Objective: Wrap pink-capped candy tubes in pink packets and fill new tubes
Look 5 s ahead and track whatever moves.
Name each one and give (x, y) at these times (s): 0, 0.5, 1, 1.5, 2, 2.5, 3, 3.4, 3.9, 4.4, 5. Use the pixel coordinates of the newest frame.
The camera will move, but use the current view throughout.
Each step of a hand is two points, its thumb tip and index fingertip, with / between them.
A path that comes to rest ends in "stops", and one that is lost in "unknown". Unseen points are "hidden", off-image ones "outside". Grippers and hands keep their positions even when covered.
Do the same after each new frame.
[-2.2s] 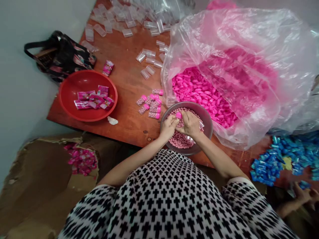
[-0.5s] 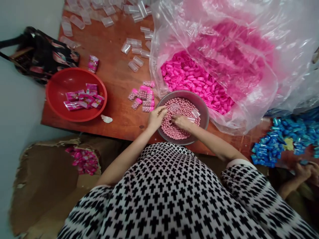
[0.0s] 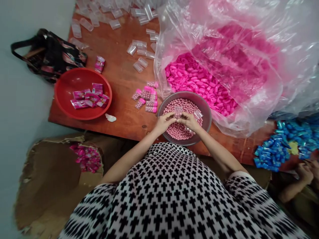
clear candy tube: (178, 114) (180, 114) (175, 109) (172, 102) (170, 92) (176, 104) (175, 108) (177, 111) (172, 95) (154, 96) hidden
pink tube cap: hidden hidden hidden (185, 62) (184, 73) (180, 103) (179, 104) (178, 107) (173, 90) (155, 91) hidden
left hand: (175, 120)/(176, 114) (178, 119)/(179, 114) (172, 110)/(174, 107) (168, 102)/(170, 100) (168, 94)/(170, 91) (176, 105)/(179, 101) (174, 105)/(176, 100) (174, 109)/(177, 105) (167, 92)/(170, 88) (159, 102)/(160, 96) (167, 117)/(170, 114)
right hand: (176, 121)/(175, 118) (183, 118)/(179, 115) (190, 80)/(188, 79) (184, 61)/(183, 62) (183, 77)/(180, 68) (180, 108)/(177, 101) (190, 109)/(184, 99) (180, 106)/(175, 105) (176, 87)/(171, 93) (178, 111)/(178, 108) (173, 110)/(172, 110)

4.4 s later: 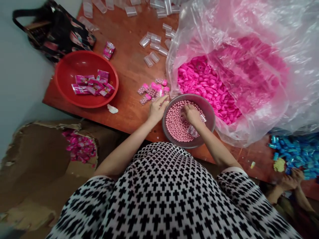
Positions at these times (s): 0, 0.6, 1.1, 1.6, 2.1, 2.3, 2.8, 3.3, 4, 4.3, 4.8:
clear candy tube: (183, 112) (179, 111) (184, 115) (188, 118) (183, 112) (182, 105) (181, 98) (187, 108) (183, 112) (187, 115) (182, 118)
pink tube cap: hidden hidden hidden hidden hidden (201, 66) (208, 74) (190, 108) (188, 108) (190, 111) (183, 116)
left hand: (168, 101)/(170, 96) (173, 117)/(176, 114) (183, 115)/(183, 111) (187, 121)/(187, 116) (182, 111)/(181, 108) (181, 106)/(181, 103) (181, 98)/(182, 97) (187, 110)/(190, 106) (181, 107)/(182, 103) (184, 112)/(186, 109) (181, 116)/(184, 114)
right hand: (183, 113)/(183, 110) (178, 111)/(177, 110) (186, 118)/(185, 109) (188, 124)/(188, 121) (201, 77)/(199, 75) (202, 66)/(200, 66) (206, 75)/(205, 75) (191, 111)/(189, 107) (198, 113)/(192, 106) (192, 112)/(184, 111) (184, 114)/(179, 115)

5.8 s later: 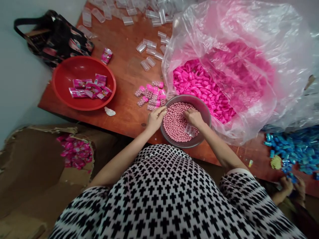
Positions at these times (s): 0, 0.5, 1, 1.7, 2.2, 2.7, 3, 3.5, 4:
clear candy tube: (185, 115) (180, 115) (184, 113) (181, 101) (178, 96) (184, 107) (186, 113) (184, 113) (185, 117)
pink tube cap: hidden hidden hidden (194, 66) (194, 71) (188, 106) (189, 112) (189, 109) (187, 114)
left hand: (166, 112)/(167, 108) (179, 117)/(180, 111) (186, 115)/(185, 111) (180, 103)/(180, 101) (177, 96)/(178, 94) (183, 108)/(186, 105) (186, 113)/(189, 111) (180, 108)/(180, 104) (181, 114)/(184, 112)
right hand: (183, 116)/(182, 117) (181, 118)/(181, 112) (187, 117)/(182, 109) (194, 67)/(190, 67) (191, 73)/(193, 70) (187, 111)/(189, 108) (188, 116)/(193, 116) (198, 117)/(196, 109) (187, 112)/(184, 113)

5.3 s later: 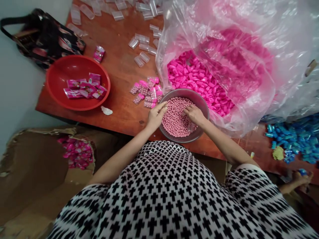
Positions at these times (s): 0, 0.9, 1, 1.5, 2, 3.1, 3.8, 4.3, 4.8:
clear candy tube: (185, 112) (179, 112) (180, 113) (181, 111) (174, 103) (182, 103) (181, 108) (179, 110) (169, 93)
pink tube cap: hidden hidden hidden hidden (195, 61) (185, 102) (186, 105) (182, 107) (170, 89)
left hand: (168, 108)/(168, 102) (177, 114)/(178, 110) (179, 114)/(180, 110) (178, 112)/(180, 110) (172, 103)/(173, 102) (182, 105)/(184, 102) (179, 105)/(180, 100) (177, 108)/(179, 105) (165, 91)/(168, 88)
right hand: (184, 114)/(184, 115) (181, 117)/(179, 108) (183, 117)/(179, 111) (182, 118)/(184, 118) (196, 63)/(193, 65) (184, 106)/(186, 104) (194, 110)/(190, 102) (184, 104)/(177, 108) (175, 82)/(171, 89)

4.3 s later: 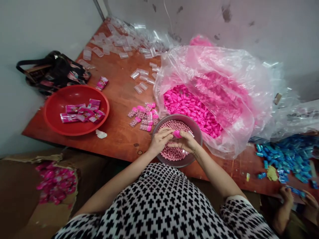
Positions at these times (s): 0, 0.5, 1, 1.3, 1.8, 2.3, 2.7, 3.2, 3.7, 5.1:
clear candy tube: (175, 137) (165, 121) (150, 118) hidden hidden hidden hidden hidden hidden hidden
pink tube cap: (177, 134) (166, 118) (153, 114) hidden hidden hidden hidden hidden hidden hidden
clear candy tube: hidden hidden hidden (183, 135) (179, 132) (179, 129) (167, 135) (174, 133) (171, 131) (175, 128)
left hand: (173, 135)/(175, 132) (162, 120)/(164, 116) (151, 117)/(152, 113) (166, 127)/(168, 123) (177, 137)/(177, 132) (168, 133)/(170, 132) (160, 134)/(162, 129) (172, 136)/(173, 131) (170, 132)/(172, 129) (175, 130)/(177, 128)
right hand: (179, 132)/(173, 135) (171, 113)/(167, 117) (177, 93)/(177, 94) (184, 138)/(183, 136) (180, 132)/(180, 127) (179, 129)/(177, 130) (168, 137)/(167, 135) (177, 138)/(175, 130) (181, 114)/(179, 112) (179, 131)/(179, 129)

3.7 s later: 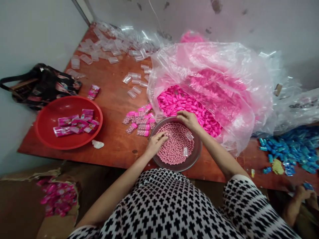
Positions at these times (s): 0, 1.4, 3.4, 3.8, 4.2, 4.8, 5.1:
clear candy tube: (168, 135) (172, 133) (169, 138) (168, 137) (166, 131) (148, 122) hidden
pink tube cap: hidden (174, 129) (169, 132) (168, 131) (166, 126) (150, 119) hidden
left hand: (167, 137)/(169, 133) (172, 135)/(174, 132) (167, 137)/(168, 134) (167, 134)/(167, 139) (165, 128)/(166, 131) (150, 122)/(151, 123) (156, 131)/(156, 124)
right hand: (177, 117)/(175, 114) (176, 137)/(175, 134) (164, 145)/(168, 127) (164, 141)/(170, 128) (162, 136)/(166, 122) (179, 129)/(181, 119) (190, 138)/(191, 135)

